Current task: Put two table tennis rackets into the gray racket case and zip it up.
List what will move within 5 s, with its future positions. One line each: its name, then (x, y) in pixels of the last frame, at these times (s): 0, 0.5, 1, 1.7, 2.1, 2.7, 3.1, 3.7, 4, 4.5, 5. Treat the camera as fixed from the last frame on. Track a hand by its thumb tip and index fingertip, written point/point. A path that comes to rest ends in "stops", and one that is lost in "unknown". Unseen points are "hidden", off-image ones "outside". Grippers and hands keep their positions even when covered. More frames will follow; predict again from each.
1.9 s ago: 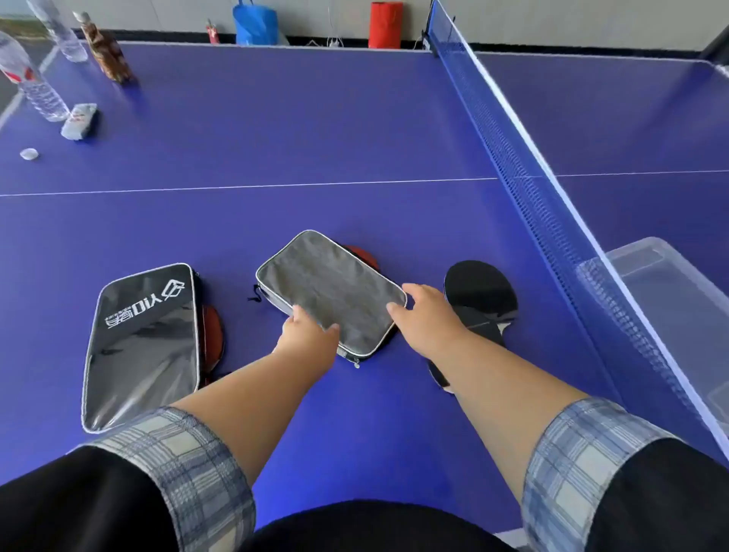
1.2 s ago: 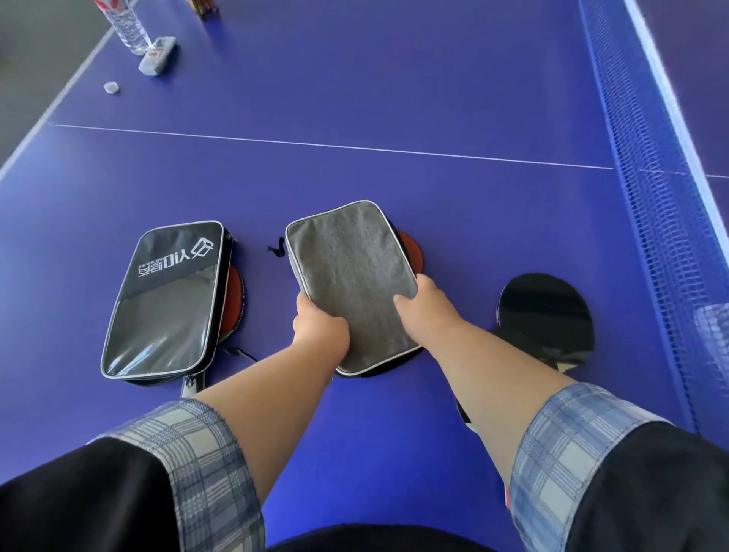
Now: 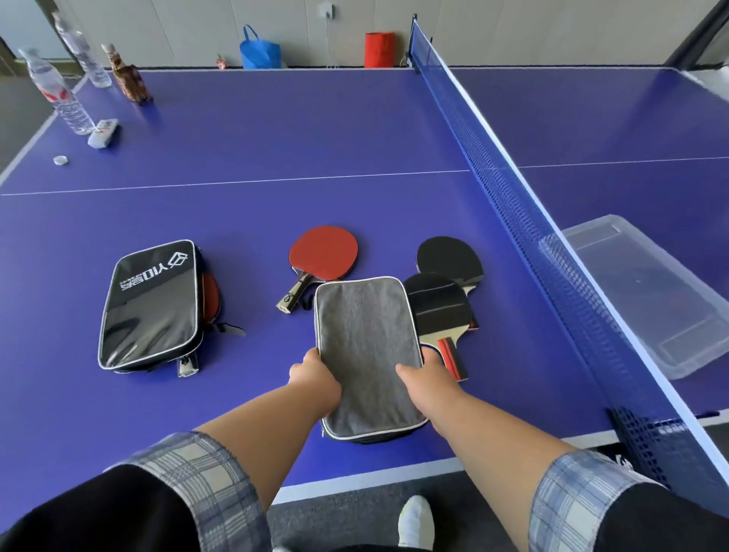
gray racket case: (368, 357) (352, 362) (331, 367) (305, 399) (302, 406) (306, 398) stops
red racket with long handle: (320, 258) (320, 258) (320, 258) (320, 258) (320, 258) (325, 261) (329, 272) (350, 362) (346, 365) (354, 369) (352, 360)
left hand: (333, 382)/(320, 361) (355, 361)/(314, 357) (255, 381)/(262, 345) (224, 475)/(256, 421) (283, 384)/(281, 362) (299, 302)/(293, 297) (317, 319)/(309, 315) (317, 390)/(310, 391) (310, 396)/(304, 403) (313, 392)/(318, 387) (310, 394)/(321, 363)
right hand: (399, 364)/(409, 355) (389, 352)/(391, 363) (289, 385)/(270, 369) (276, 463)/(288, 410) (313, 378)/(323, 344) (333, 298)/(343, 291) (341, 280)/(354, 271) (361, 372)/(372, 345) (364, 373)/(380, 346) (369, 385)/(393, 356) (353, 415)/(387, 355)

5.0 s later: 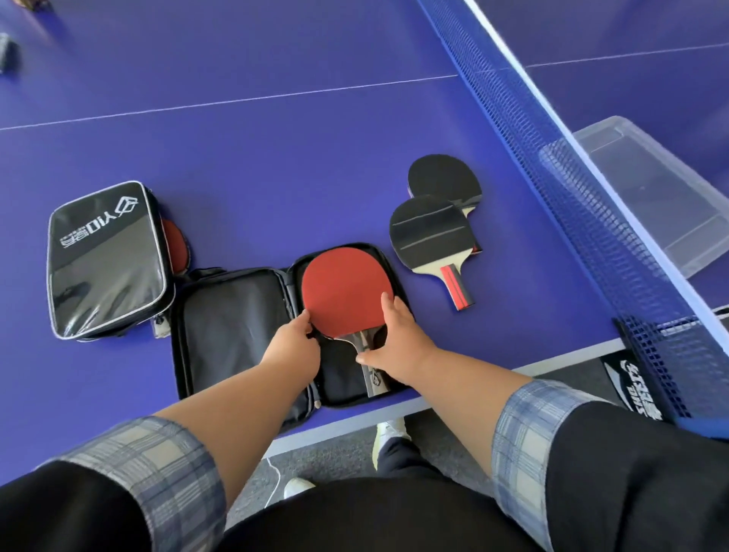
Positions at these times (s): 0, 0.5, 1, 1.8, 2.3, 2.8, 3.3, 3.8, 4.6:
black racket with white streaks: (433, 238) (433, 238) (429, 241) (403, 220) (351, 202) stops
plain black racket: (445, 184) (445, 184) (445, 184) (445, 184) (445, 184) (445, 184) (443, 187) (364, 251) (346, 290)
left hand: (307, 340)/(314, 307) (335, 356)/(327, 323) (372, 322)/(367, 294) (398, 248)/(403, 237) (349, 228)/(349, 225) (421, 203)/(408, 194) (414, 203)/(413, 194) (323, 279)/(335, 254) (306, 312)/(317, 301)
right hand: (356, 356)/(386, 291) (396, 368)/(404, 326) (454, 315)/(461, 297) (444, 222)/(438, 213) (389, 210)/(383, 193) (474, 180)/(478, 173) (466, 196)/(464, 191) (398, 258)/(384, 258) (381, 305)/(392, 274)

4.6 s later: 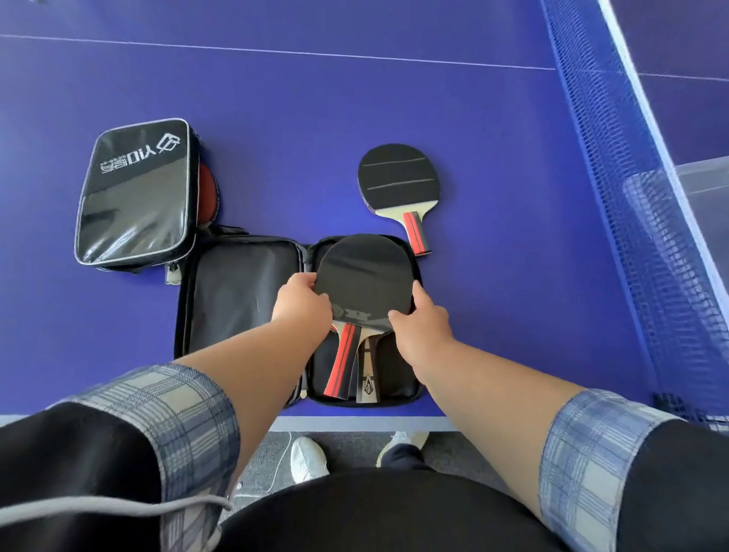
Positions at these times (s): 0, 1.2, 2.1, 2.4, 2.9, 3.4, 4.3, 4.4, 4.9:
gray racket case: (302, 319) (314, 323) (369, 313) (365, 310) (356, 310) (355, 314) stops
plain black racket: (363, 286) (326, 310) hidden hidden hidden hidden hidden hidden hidden
left hand: (318, 296)/(332, 287) (191, 330)/(209, 324) (374, 322)/(395, 299) (374, 322)/(394, 295) (371, 332)/(364, 288) (388, 326)/(383, 287) (395, 319)/(395, 283) stops
right hand: (397, 308)/(419, 278) (175, 410)/(222, 321) (410, 363)/(416, 370) (410, 361)/(420, 368) (427, 293)/(441, 277) (458, 291)/(474, 283) (427, 388)/(436, 386) (430, 388)/(433, 391) (421, 397)/(441, 392)

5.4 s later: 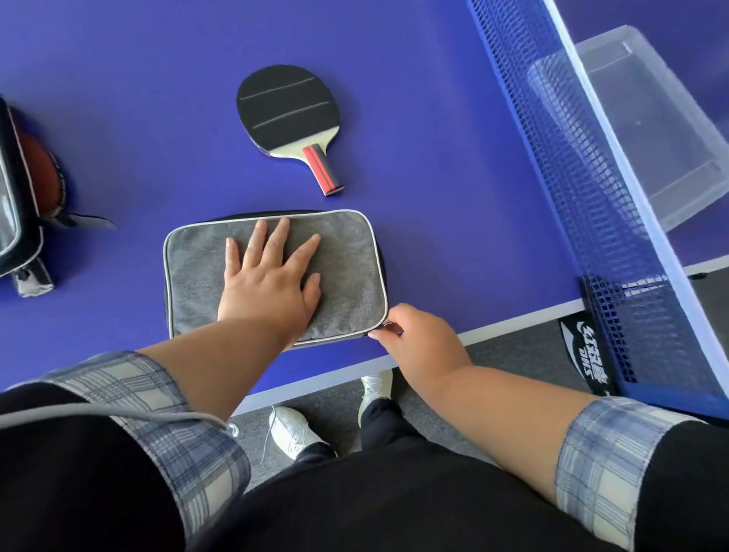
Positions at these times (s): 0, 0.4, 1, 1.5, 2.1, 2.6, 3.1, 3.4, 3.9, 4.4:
gray racket case: (275, 281) (279, 282) (276, 282) (276, 284) (278, 282) (297, 280) (294, 286) (295, 282) (296, 279) (286, 272)
left hand: (313, 272)/(310, 235) (315, 272)/(311, 235) (314, 276)/(311, 240) (312, 280)/(311, 242) (317, 278)/(314, 242) (264, 186)/(285, 176) (305, 200)/(312, 208) (266, 204)/(273, 210) (181, 236)/(187, 243) (170, 257)/(171, 263)
right hand: (372, 326)/(385, 331) (387, 335)/(393, 346) (399, 269)/(408, 279) (362, 198)/(368, 204) (330, 188)/(320, 174) (237, 287)/(261, 234) (234, 286)/(258, 229) (237, 284)/(261, 228) (239, 284)/(264, 230) (234, 283)/(225, 240)

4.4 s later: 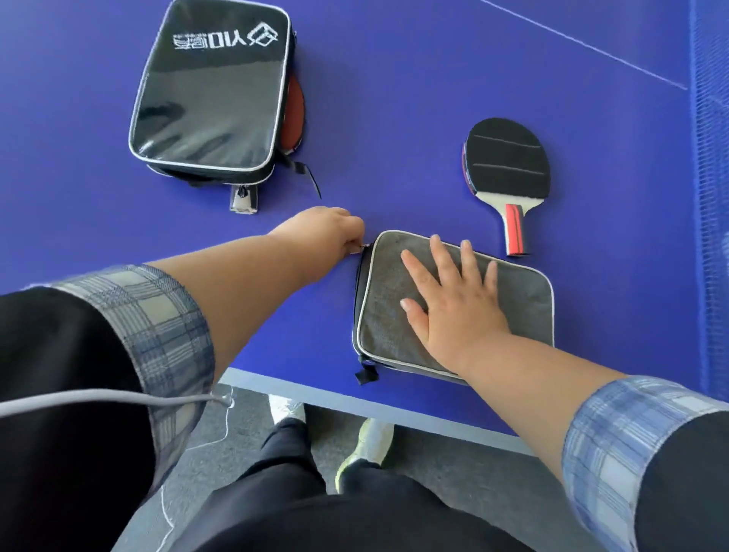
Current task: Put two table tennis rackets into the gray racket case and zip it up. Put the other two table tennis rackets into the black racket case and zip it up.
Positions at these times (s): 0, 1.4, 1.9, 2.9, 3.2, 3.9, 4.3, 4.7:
gray racket case: (453, 310) (432, 301) (470, 305) (585, 343) (625, 341) stops
black glossy racket case with white logo: (213, 89) (213, 89) (213, 89) (213, 89) (213, 89) (213, 89) (236, 113) (243, 123)
left hand: (357, 241)/(350, 244) (356, 289)/(345, 276) (414, 279)/(430, 265) (669, 323)/(661, 271) (641, 331)/(660, 272) (416, 255)/(392, 186) (163, 128)/(135, 88) (145, 129)/(156, 126)
right hand: (406, 296)/(410, 251) (521, 336)/(552, 310) (565, 364)/(574, 358) (662, 423)/(625, 427) (705, 380)/(667, 384) (475, 236)/(477, 195) (286, 123)/(300, 109) (245, 132)/(262, 134)

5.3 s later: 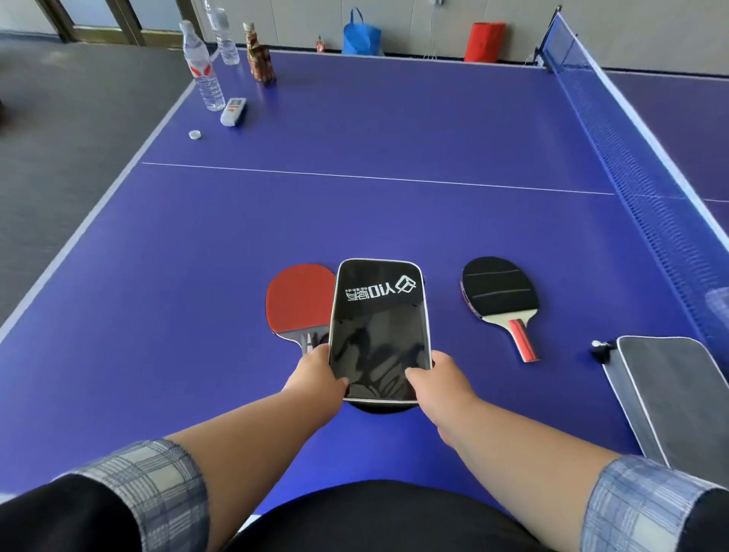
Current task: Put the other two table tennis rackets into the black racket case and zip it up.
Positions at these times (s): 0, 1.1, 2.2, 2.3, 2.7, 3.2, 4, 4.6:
black glossy racket case with white logo: (379, 332) (446, 408) (476, 407) stops
red racket with short gray handle: (303, 305) (303, 305) (303, 305) (303, 305) (303, 305) (304, 295) (462, 353) (442, 410)
left hand: (343, 376)/(342, 358) (554, 482)/(524, 435) (491, 444)/(483, 424) (450, 421)/(446, 407) (309, 361)/(290, 353) (318, 336)/(317, 352) (384, 323)/(389, 338) (424, 385)/(417, 360)
right hand: (415, 371)/(419, 359) (521, 396)/(493, 396) (517, 418)/(522, 382) (486, 408)/(490, 372) (348, 375)/(351, 351) (315, 356)/(297, 358) (496, 377)/(492, 364) (472, 416)/(471, 401)

